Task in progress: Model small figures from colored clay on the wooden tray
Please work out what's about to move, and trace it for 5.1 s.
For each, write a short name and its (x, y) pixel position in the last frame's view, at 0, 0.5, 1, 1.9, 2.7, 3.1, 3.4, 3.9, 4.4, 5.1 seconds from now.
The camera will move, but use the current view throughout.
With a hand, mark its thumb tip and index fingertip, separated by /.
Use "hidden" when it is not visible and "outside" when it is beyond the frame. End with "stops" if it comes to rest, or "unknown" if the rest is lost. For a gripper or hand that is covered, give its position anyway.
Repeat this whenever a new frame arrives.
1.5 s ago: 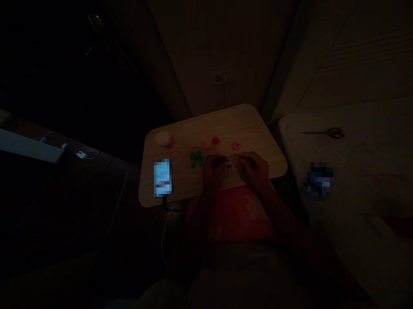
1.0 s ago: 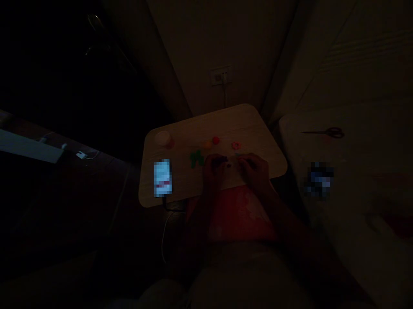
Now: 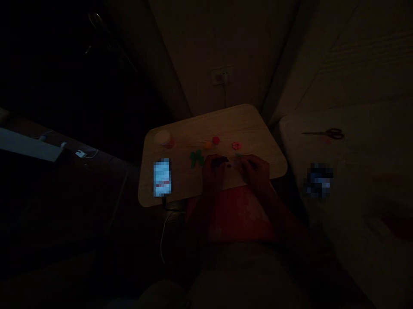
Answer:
dark purple clay figure: (221, 160) (220, 161) (221, 161) (222, 161) (224, 163) (225, 163) (225, 161) (224, 157) (228, 160) (231, 160)
left hand: (224, 163)/(221, 158) (224, 163)/(221, 158) (224, 163)/(220, 158) (225, 164)/(222, 159) (229, 165)/(226, 160) (230, 165)/(227, 158) (232, 166)/(227, 155) (227, 165)/(225, 152) (233, 168)/(228, 160) (234, 170)/(231, 164)
right hand: (241, 160)/(238, 161) (240, 161)/(240, 160) (239, 162)/(242, 163) (240, 162)/(244, 167) (239, 162)/(238, 161) (243, 159)/(245, 170) (244, 159)/(244, 166) (242, 160)/(239, 164) stops

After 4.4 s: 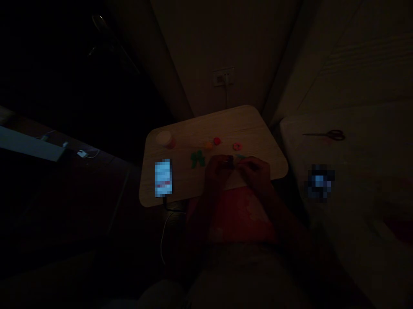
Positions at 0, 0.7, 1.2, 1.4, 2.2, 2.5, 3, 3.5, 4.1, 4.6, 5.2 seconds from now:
dark purple clay figure: (229, 160) (232, 161) (231, 163) (228, 162) (220, 156) stops
left hand: (234, 169)/(229, 161) (235, 171)/(232, 165) (234, 172)/(229, 166) (231, 169)/(222, 165) (221, 164)/(215, 157) (223, 164)/(216, 157) (217, 160)/(219, 158) (217, 160)/(220, 158) (227, 164)/(217, 160) (221, 162)/(216, 163) (225, 164)/(216, 158)
right hand: (238, 165)/(240, 164) (237, 165)/(238, 165) (233, 168)/(237, 169) (235, 167)/(239, 169) (235, 164)/(231, 163) (236, 164)/(234, 164) (238, 163)/(237, 164) (242, 162)/(239, 170) (241, 162)/(236, 161) (241, 161)/(235, 157) (240, 162)/(235, 160)

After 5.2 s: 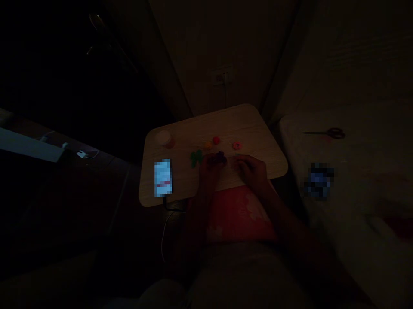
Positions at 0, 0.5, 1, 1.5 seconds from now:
right hand: (239, 162)/(234, 160) (234, 165)/(237, 166) (238, 161)/(236, 157) (240, 161)/(240, 169)

